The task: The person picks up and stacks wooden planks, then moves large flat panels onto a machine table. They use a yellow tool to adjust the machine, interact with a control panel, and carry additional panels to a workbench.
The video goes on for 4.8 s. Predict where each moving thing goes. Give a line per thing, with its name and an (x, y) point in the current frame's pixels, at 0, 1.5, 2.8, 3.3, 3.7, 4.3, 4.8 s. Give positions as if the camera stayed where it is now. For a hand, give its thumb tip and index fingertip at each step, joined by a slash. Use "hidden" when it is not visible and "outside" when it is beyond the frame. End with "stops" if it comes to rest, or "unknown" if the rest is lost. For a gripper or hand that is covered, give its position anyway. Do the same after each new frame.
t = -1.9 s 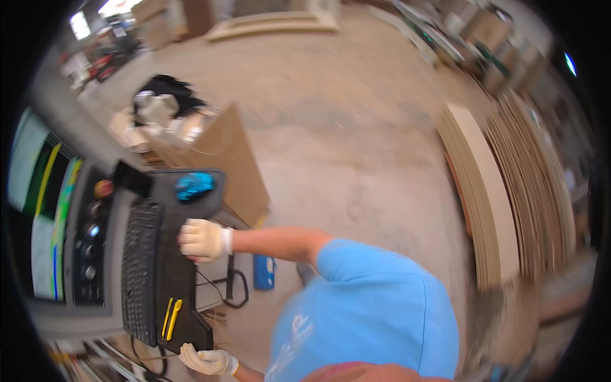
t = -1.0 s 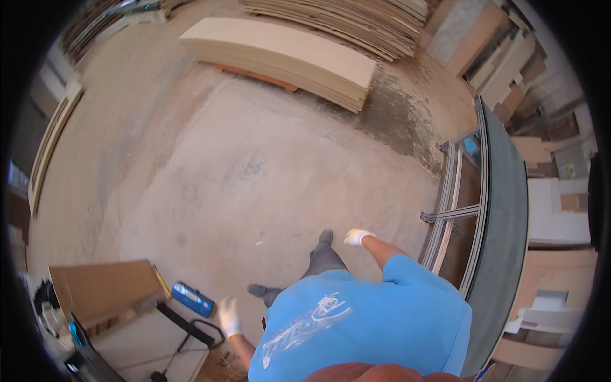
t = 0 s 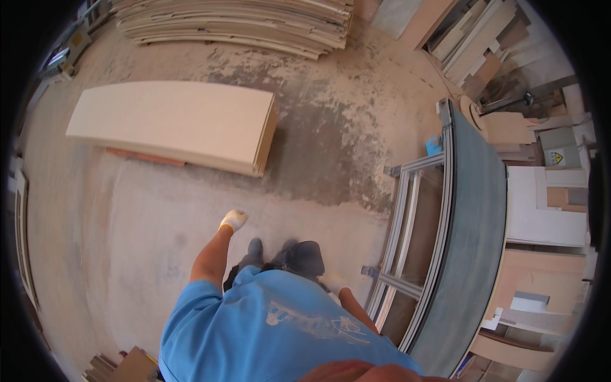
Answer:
left hand: (244, 216)/(242, 217) (257, 104)/(247, 106) (249, 108)/(241, 110) stops
right hand: (316, 277)/(319, 284) (281, 123)/(281, 126) (266, 132)/(267, 137) (264, 127)/(264, 136) (273, 131)/(268, 137) (275, 126)/(270, 121) (276, 124)/(271, 121)

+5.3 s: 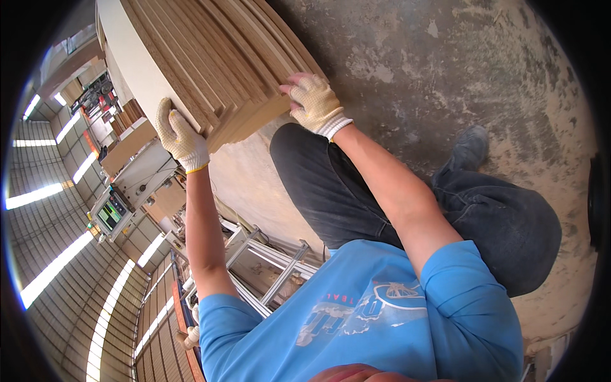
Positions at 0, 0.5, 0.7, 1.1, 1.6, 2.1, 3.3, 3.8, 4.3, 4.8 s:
left hand: (172, 114)/(167, 102) (172, 115)/(167, 102) (171, 115)/(167, 103) (172, 115)/(167, 102) (172, 112)/(170, 100) (175, 108)/(170, 97) (196, 114)/(177, 97) (232, 108)/(217, 84) (227, 159)/(235, 133) (220, 241)/(225, 237)
right hand: (294, 103)/(284, 90) (280, 104)/(267, 88) (278, 101)/(262, 84) (274, 111)/(258, 88) (268, 120)/(251, 94) (254, 124)/(237, 99) (218, 153)/(187, 137) (181, 108)/(165, 89) (191, 69)/(178, 58) (213, 255)/(223, 251)

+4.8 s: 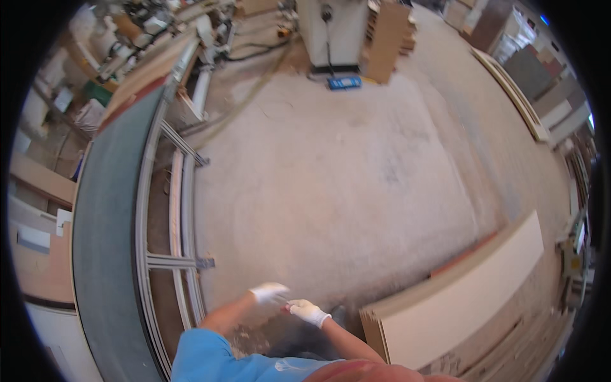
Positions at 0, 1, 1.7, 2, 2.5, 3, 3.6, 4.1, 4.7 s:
yellow air blow gun: hidden outside outside outside (236, 4) (225, 25) (241, 6) (247, 1) outside
left hand: (285, 288)/(289, 293) (223, 173)/(224, 180) (222, 100)/(221, 105) (226, 101)/(227, 107) (242, 16)/(242, 18) (228, 28)/(228, 30) (244, 10)/(245, 13) (220, 19)/(223, 20) (232, 22)/(232, 25)
right hand: (288, 308)/(284, 307) (284, 95)/(286, 99) outside outside (251, 10)/(252, 9) (241, 19)/(243, 21) (243, 11)/(242, 11) (250, 6)/(250, 8) outside

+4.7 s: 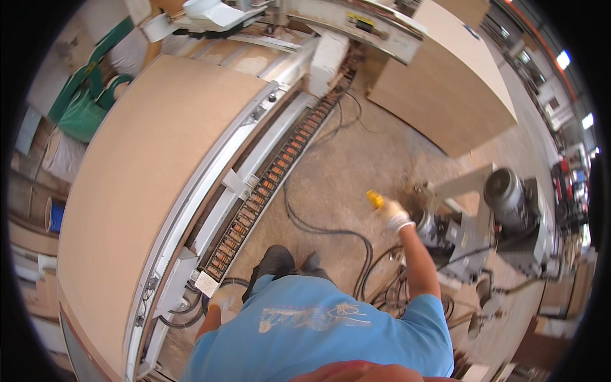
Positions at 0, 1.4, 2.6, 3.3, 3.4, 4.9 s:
yellow air blow gun: (376, 200) (201, 221) (245, 219) (377, 142) (379, 149) (429, 129)
left hand: (235, 298)/(234, 295) (392, 348)/(395, 356) outside (324, 221)/(313, 223) (317, 209)/(307, 212) (381, 130)/(378, 136)
right hand: (376, 210)/(377, 204) (210, 222)/(205, 215) (253, 218)/(246, 211) (374, 152)/(370, 147) (376, 160)/(371, 155) (426, 138)/(424, 138)

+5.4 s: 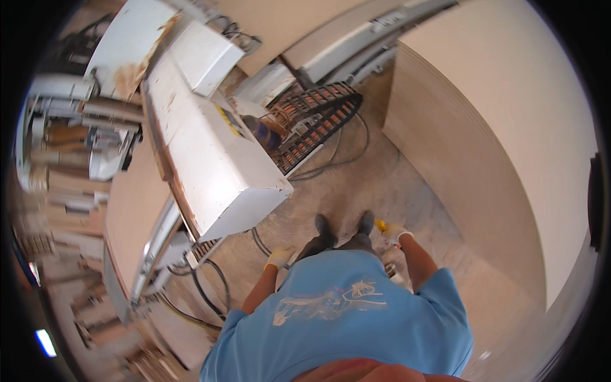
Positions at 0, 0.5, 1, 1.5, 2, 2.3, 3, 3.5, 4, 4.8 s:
yellow air blow gun: (382, 226) (384, 170) (340, 165) (356, 198) (375, 195) (378, 194) (383, 189) (387, 186) (398, 177) (393, 161)
left hand: (295, 247)/(292, 251) (282, 254)/(282, 251) (366, 173)/(371, 171) (370, 187)/(374, 186) (383, 190)/(390, 185) (386, 190)/(394, 184) (392, 184)/(399, 179) (395, 181)/(402, 177) (406, 173)/(412, 168) (411, 156)/(409, 155)
right hand: (382, 234)/(384, 233) (380, 182)/(380, 182) (347, 164)/(340, 163) (304, 54)/(296, 41) (312, 60)/(304, 46) (314, 59)/(305, 48) (321, 60)/(312, 51) (325, 63)/(317, 52) (338, 60)/(332, 50) (396, 153)/(394, 156)

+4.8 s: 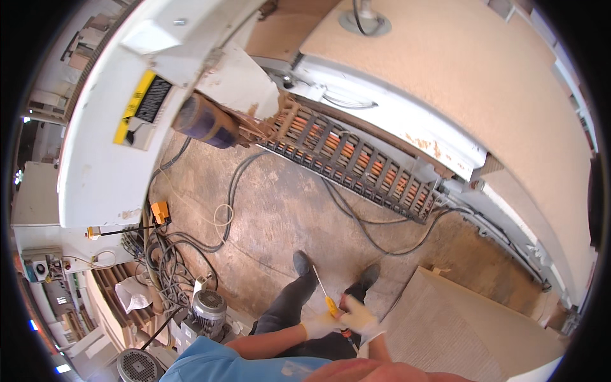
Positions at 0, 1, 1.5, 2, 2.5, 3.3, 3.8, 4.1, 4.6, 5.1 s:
yellow air blow gun: (332, 307) (327, 132) (344, 118) (322, 122) (293, 172) (365, 192) (322, 162) (323, 150) (268, 128) (275, 120)
left hand: (347, 327)/(349, 322) (91, 173)/(86, 166) (99, 160)/(91, 156) (108, 157)/(97, 154) (107, 156)/(99, 152) (97, 145)/(97, 145) (101, 138)/(105, 138) (101, 138)/(105, 138) (114, 130)/(116, 128) (118, 130)/(119, 127)
right hand: (340, 311)/(342, 304) (320, 135)/(322, 140) (336, 123)/(342, 123) (312, 126)/(320, 128) (280, 173)/(293, 178) (352, 189)/(359, 199) (314, 169)/(326, 172) (313, 156)/(324, 158) (263, 135)/(274, 135) (268, 124)/(277, 127)

